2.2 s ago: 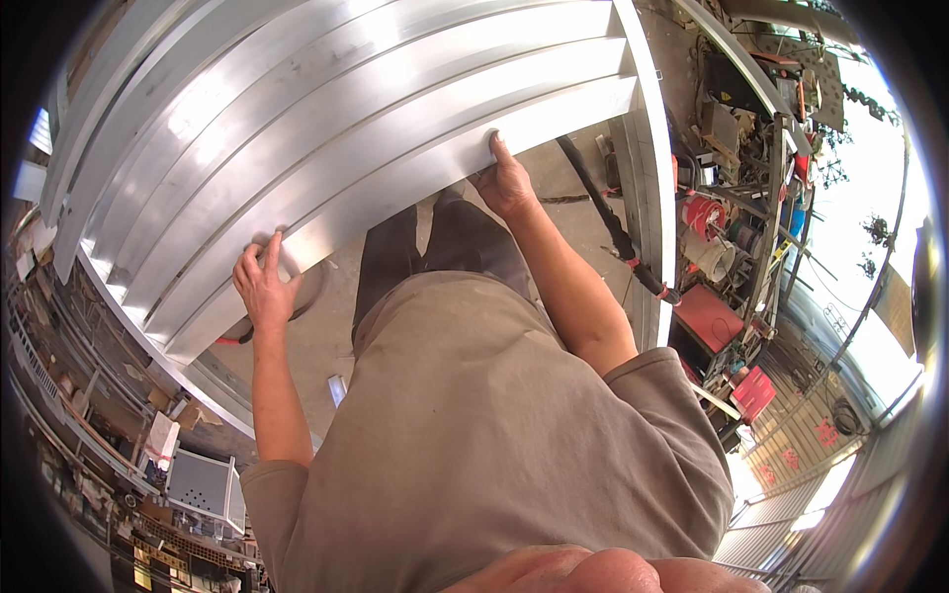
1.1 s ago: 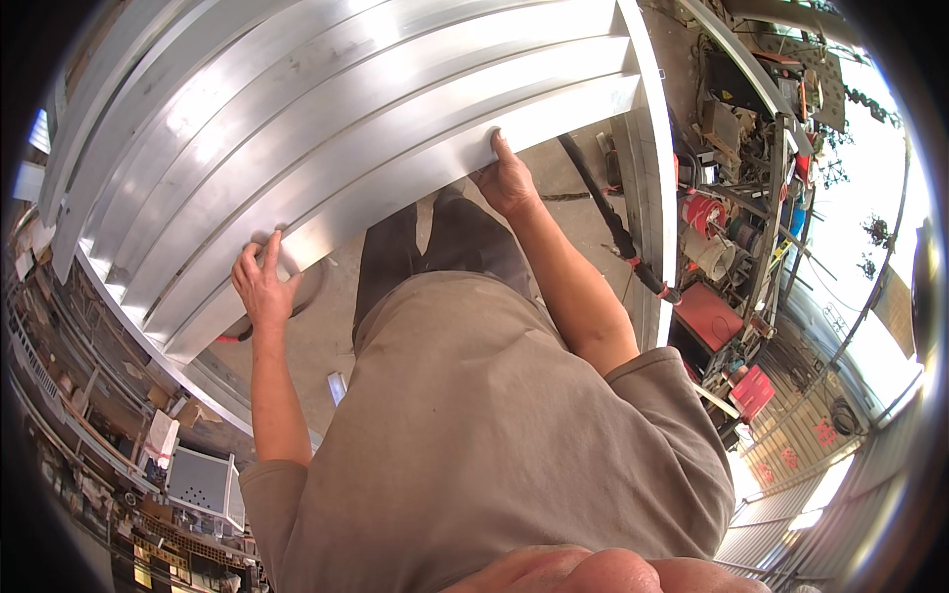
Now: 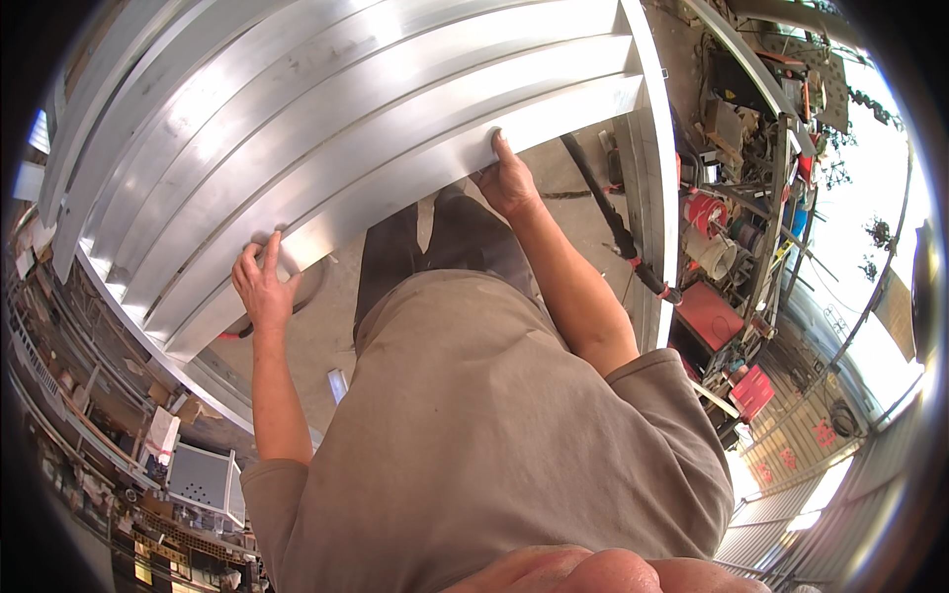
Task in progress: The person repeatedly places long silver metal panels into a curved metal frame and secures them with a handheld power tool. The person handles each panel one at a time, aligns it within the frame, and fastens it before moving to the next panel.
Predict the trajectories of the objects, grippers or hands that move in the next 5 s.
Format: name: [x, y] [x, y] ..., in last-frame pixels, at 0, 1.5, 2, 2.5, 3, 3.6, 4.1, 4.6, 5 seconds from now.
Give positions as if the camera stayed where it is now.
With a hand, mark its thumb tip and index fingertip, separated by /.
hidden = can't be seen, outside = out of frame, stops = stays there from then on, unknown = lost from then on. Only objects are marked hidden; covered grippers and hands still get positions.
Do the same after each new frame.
handheld welding gun with red and black wrapped cable: [672, 295] [672, 295] [672, 295] [670, 302] [751, 308] [853, 323] [737, 85] [648, 51] [633, 52]
long silver metal panel: [389, 185] [389, 184] [408, 159] [433, 122] [411, 143] [397, 176] [401, 181] [407, 187] [405, 189]
left hand: [290, 276]/[276, 232] [292, 276]/[275, 231] [283, 277]/[264, 232] [268, 286]/[247, 239] [275, 279]/[257, 232] [286, 279]/[268, 233] stops
right hand: [499, 132]/[482, 127] [497, 133]/[479, 131] [689, 241]/[683, 237] [660, 278]/[649, 284] [743, 310]/[740, 302] [869, 346]/[872, 309] [753, 113]/[754, 112] [681, 72]/[701, 90] [671, 75]/[693, 90]

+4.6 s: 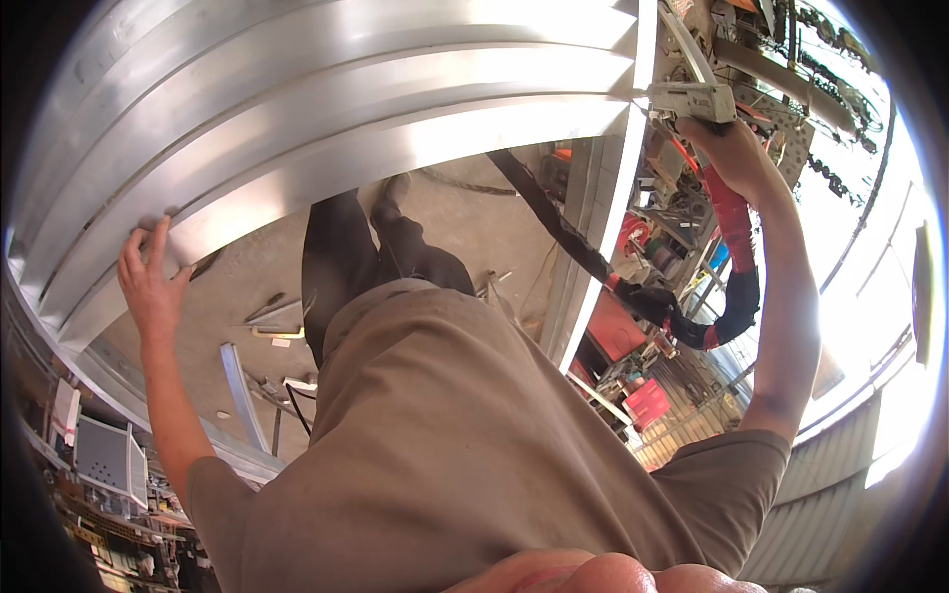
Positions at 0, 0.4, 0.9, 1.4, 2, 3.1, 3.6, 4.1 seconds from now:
handheld welding gun with red and black wrapped cable: [700, 113] [681, 105] [668, 102] [665, 102] [664, 101] [705, 278] [599, 285] [577, 299]
long silver metal panel: [326, 172] [324, 174] [322, 176] [321, 178] [322, 177] [319, 152] [310, 145] [310, 145]
left hand: [177, 271]/[162, 217] [179, 271]/[163, 218] [177, 272]/[162, 218] [178, 271]/[163, 217] [175, 270]/[164, 217] [188, 265]/[155, 225] [336, 310]/[307, 290] [350, 287]/[321, 266]
right hand: [686, 122]/[694, 143] [673, 121]/[684, 140] [669, 118]/[681, 133] [665, 120]/[676, 132] [671, 121]/[683, 134] [686, 259]/[685, 250] [591, 259]/[586, 256] [569, 269]/[563, 272]

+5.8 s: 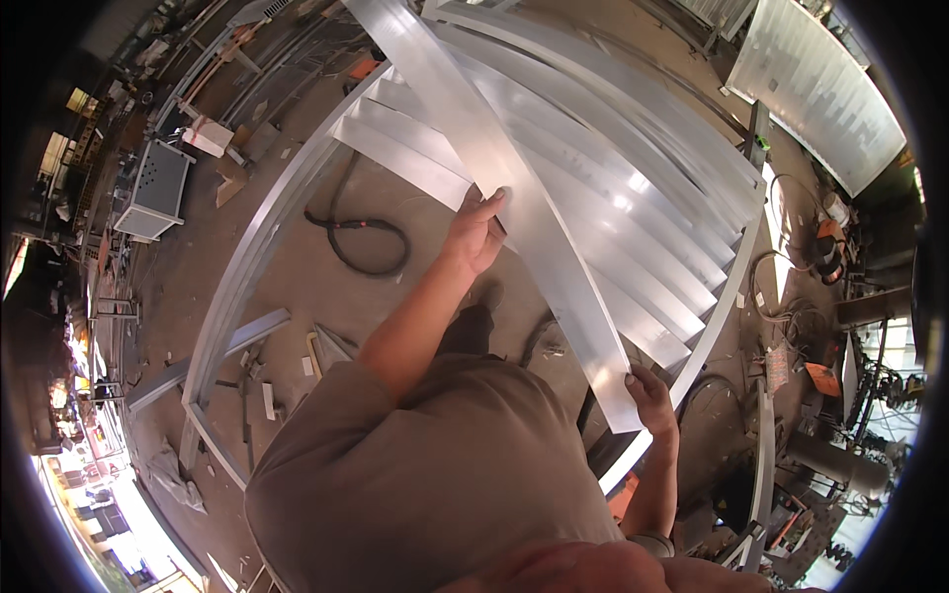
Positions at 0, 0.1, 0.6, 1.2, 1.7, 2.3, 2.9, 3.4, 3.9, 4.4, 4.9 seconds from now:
long silver metal panel: [512, 185] [501, 192] [433, 228] [424, 201] [436, 185] [438, 202] [458, 212] [448, 211] [457, 243] [465, 248] [495, 265]
left hand: [503, 187]/[503, 168] [489, 201]/[496, 180] [429, 210]/[465, 206] [379, 180]/[416, 172] [365, 168]/[402, 138] [382, 177]/[402, 152] [411, 185]/[409, 169] [407, 196]/[423, 197] [446, 259]/[459, 257] [447, 256]/[457, 255] [467, 260]/[475, 226]
right hand: [627, 377]/[622, 370] [628, 389]/[629, 376] [588, 418]/[625, 381] [592, 384]/[607, 359] [595, 362]/[597, 368] [600, 370]/[594, 385] [614, 372]/[628, 358] [616, 370]/[627, 361] [635, 395]/[646, 388] [637, 376]/[651, 370] [623, 360]/[636, 360]

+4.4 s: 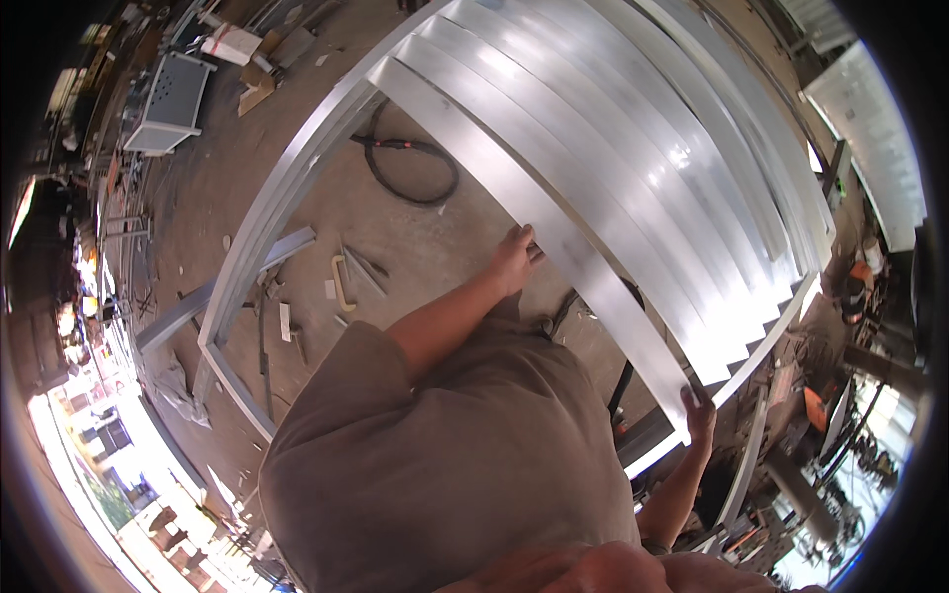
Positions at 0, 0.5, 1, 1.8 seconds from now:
long silver metal panel: [552, 225] [577, 254] [593, 263] [599, 266]
left hand: [529, 228]/[536, 225] [551, 238]/[565, 201] [552, 225]/[557, 199] [553, 226]/[567, 198]
right hand: [683, 390]/[693, 384] [675, 371]/[682, 370] [670, 386]/[666, 392] [676, 379]/[668, 377]

